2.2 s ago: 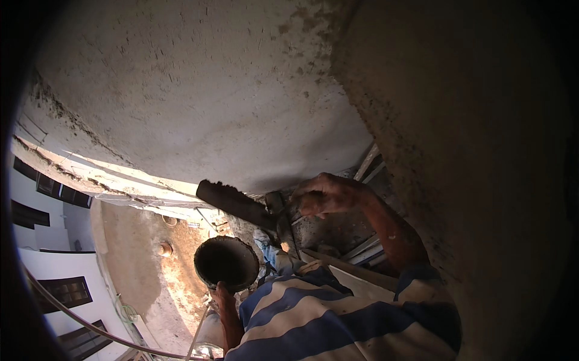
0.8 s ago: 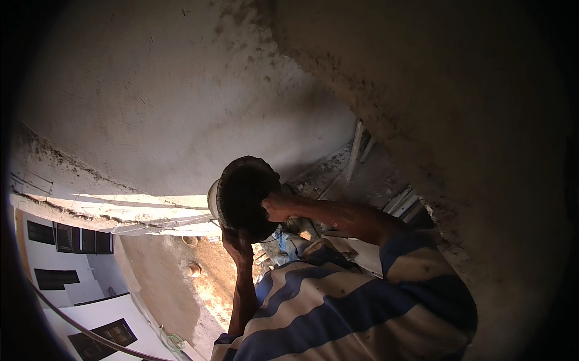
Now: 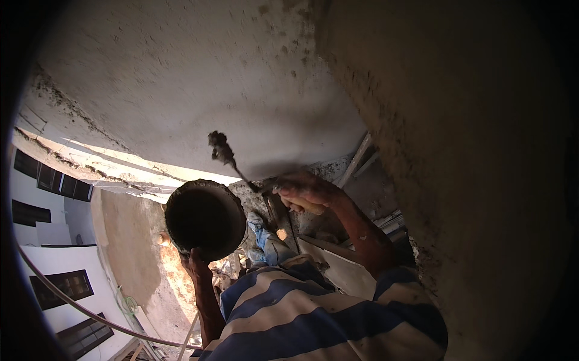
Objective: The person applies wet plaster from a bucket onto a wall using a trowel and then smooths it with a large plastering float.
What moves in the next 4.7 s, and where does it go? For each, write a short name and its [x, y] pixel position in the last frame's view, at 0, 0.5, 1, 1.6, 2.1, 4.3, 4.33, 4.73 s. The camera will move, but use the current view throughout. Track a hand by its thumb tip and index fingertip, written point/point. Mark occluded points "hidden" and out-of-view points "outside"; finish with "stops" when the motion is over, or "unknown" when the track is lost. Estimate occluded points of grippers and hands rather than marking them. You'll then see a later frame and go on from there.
plaster-coated bucket: [205, 220] [206, 229] [202, 234] [198, 224] [208, 236] [258, 262] [263, 261] [272, 263]
wooden-handled metal trowel: [240, 173] [327, 136] [326, 87] [346, 102] [377, 142] [293, 258] [299, 250] [372, 183]
left hand: [193, 251]/[186, 241] [196, 252]/[192, 245] [194, 255]/[187, 247] [189, 245]/[181, 236] [199, 255]/[191, 246] [249, 283]/[240, 270] [253, 283]/[244, 269] [258, 283]/[252, 271]
right hand: [281, 191]/[278, 194] [334, 168]/[341, 165] [326, 113]/[336, 111] [348, 131]/[356, 132] [379, 178]/[391, 172] [322, 278]/[327, 263] [324, 272]/[329, 257] [375, 212]/[384, 202]

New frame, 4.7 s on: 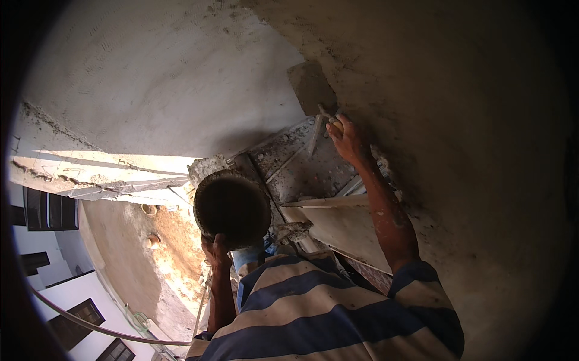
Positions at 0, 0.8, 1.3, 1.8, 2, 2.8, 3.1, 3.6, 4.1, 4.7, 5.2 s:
plaster-coated bucket: [232, 210] [213, 208] [210, 219] [219, 211] [224, 208] [230, 204] [224, 216] [271, 202] [276, 192] [299, 174] [270, 174]
wooden-handled metal trowel: [317, 97] [380, 136] [282, 218] [347, 172] [369, 156] [258, 259] [407, 205] hidden hidden hidden [286, 178]
left hand: [220, 235]/[214, 223] [203, 231]/[196, 221] [203, 239]/[197, 232] [208, 233]/[202, 224] [212, 230]/[206, 221] [216, 228]/[211, 220] [212, 237]/[206, 227] [256, 222]/[247, 207] [260, 211]/[246, 194] [270, 202]/[267, 180] [247, 199]/[242, 183]
right hand: [327, 127]/[338, 118] [389, 175]/[399, 164] [355, 225]/[349, 205] [373, 206]/[379, 194] [383, 194]/[391, 185] [324, 281]/[317, 261] [415, 241]/[413, 233] [301, 214]/[305, 209] [283, 208]/[288, 203] [293, 205]/[291, 210] [297, 213]/[302, 198]

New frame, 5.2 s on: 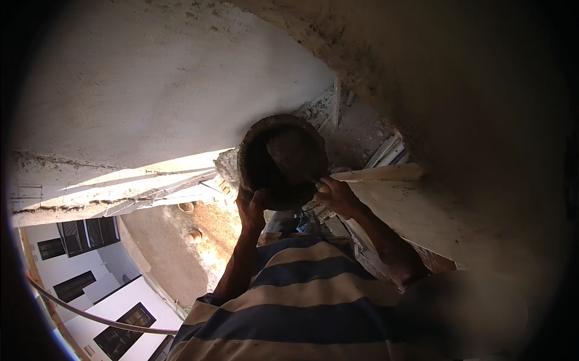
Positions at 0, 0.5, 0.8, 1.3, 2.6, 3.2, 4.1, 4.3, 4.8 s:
plaster-coated bucket: [282, 162] [266, 180] [288, 199] [307, 193] [276, 207] [276, 201] [278, 192] [285, 190] [264, 175]
wooden-handled metal trowel: [300, 162] [278, 227] [424, 179] [398, 176] [364, 168] [435, 160] [309, 192] [298, 180] [267, 148]
left hand: [262, 192]/[257, 176] [255, 216]/[246, 201] [269, 224]/[263, 209] [287, 216]/[283, 202] [263, 228]/[256, 218] [263, 223]/[256, 211] [271, 221]/[261, 206] [282, 215]/[267, 198] [257, 199]/[249, 186]
right hand: [316, 197]/[320, 180] [328, 243]/[327, 225] [436, 225]/[434, 215] [420, 214]/[429, 200] [390, 206]/[401, 190] [447, 205]/[461, 192] [335, 211]/[329, 194] [307, 186]/[306, 179] [289, 162]/[282, 160]

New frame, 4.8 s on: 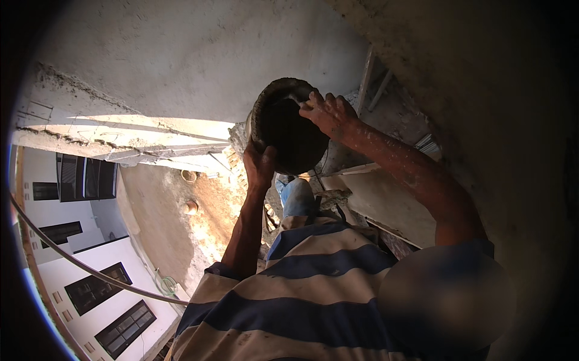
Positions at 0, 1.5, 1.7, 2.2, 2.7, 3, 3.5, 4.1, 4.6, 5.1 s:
plaster-coated bucket: [288, 126] [263, 164] [250, 176] [265, 168] [241, 209] [181, 215] [217, 218] stops
wooden-handled metal trowel: [297, 101] [280, 163] [311, 173] [415, 183] [383, 191] [372, 194] [365, 221] [331, 191] [260, 144] [266, 151]
left hand: [275, 148]/[269, 135] [247, 192]/[240, 182] [237, 203]/[228, 197] [252, 185]/[247, 180] [234, 221]/[236, 226] [177, 240]/[174, 242] [269, 211]/[267, 213] [295, 226]/[278, 222] [290, 224]/[274, 223] [287, 215]/[276, 215]
right hand: [315, 120]/[309, 117] [305, 206]/[305, 185] [359, 204]/[349, 202] [419, 232]/[419, 227] [381, 249]/[382, 250] [378, 212]/[381, 212] [361, 241]/[364, 233] [337, 212]/[342, 203] [269, 165]/[274, 162] [323, 226]/[327, 223]

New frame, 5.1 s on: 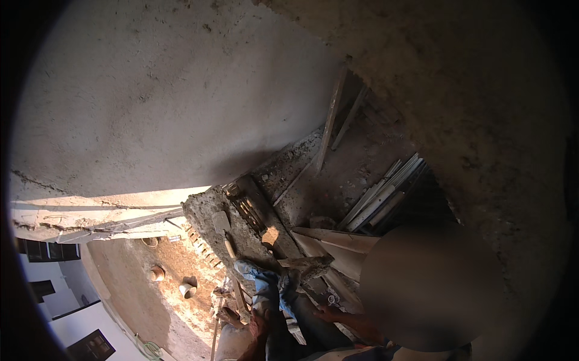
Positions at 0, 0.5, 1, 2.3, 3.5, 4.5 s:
long plastering float: hidden [336, 323] [336, 323] [342, 334] [325, 278] [406, 274]
left hand: [269, 311]/[255, 310] [236, 325]/[226, 320] [250, 295]/[238, 289] [288, 293]/[294, 273] [308, 268]/[306, 245] [429, 301]/[419, 289]
right hand: [312, 312]/[314, 304] [310, 322]/[311, 322] [295, 332]/[295, 332] [304, 314]/[305, 317] [359, 322]/[365, 319] unknown

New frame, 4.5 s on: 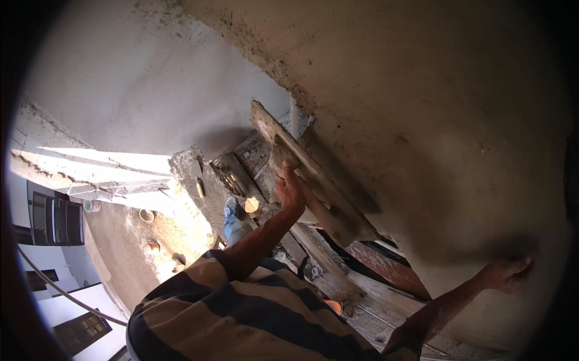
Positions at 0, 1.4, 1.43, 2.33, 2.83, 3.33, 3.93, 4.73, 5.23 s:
long plastering float: [308, 174] [355, 175] [352, 168] [382, 144] [384, 111] [387, 139] [347, 107] [324, 82] [327, 70]
left hand: [290, 163]/[297, 166] [347, 190]/[333, 181] [347, 186]/[332, 178] [353, 176]/[335, 160] [360, 140]/[337, 132] [363, 164]/[343, 156] [316, 108]/[301, 107] [292, 73]/[287, 81] [284, 52]/[279, 62]
right hand: [530, 254]/[532, 256] [538, 252]/[540, 259] [538, 251]/[539, 258] [535, 253]/[542, 253] [532, 246]/[538, 245] [533, 241]/[540, 245] [534, 239]/[541, 246] [534, 238]/[539, 241] [523, 174]/[538, 177]

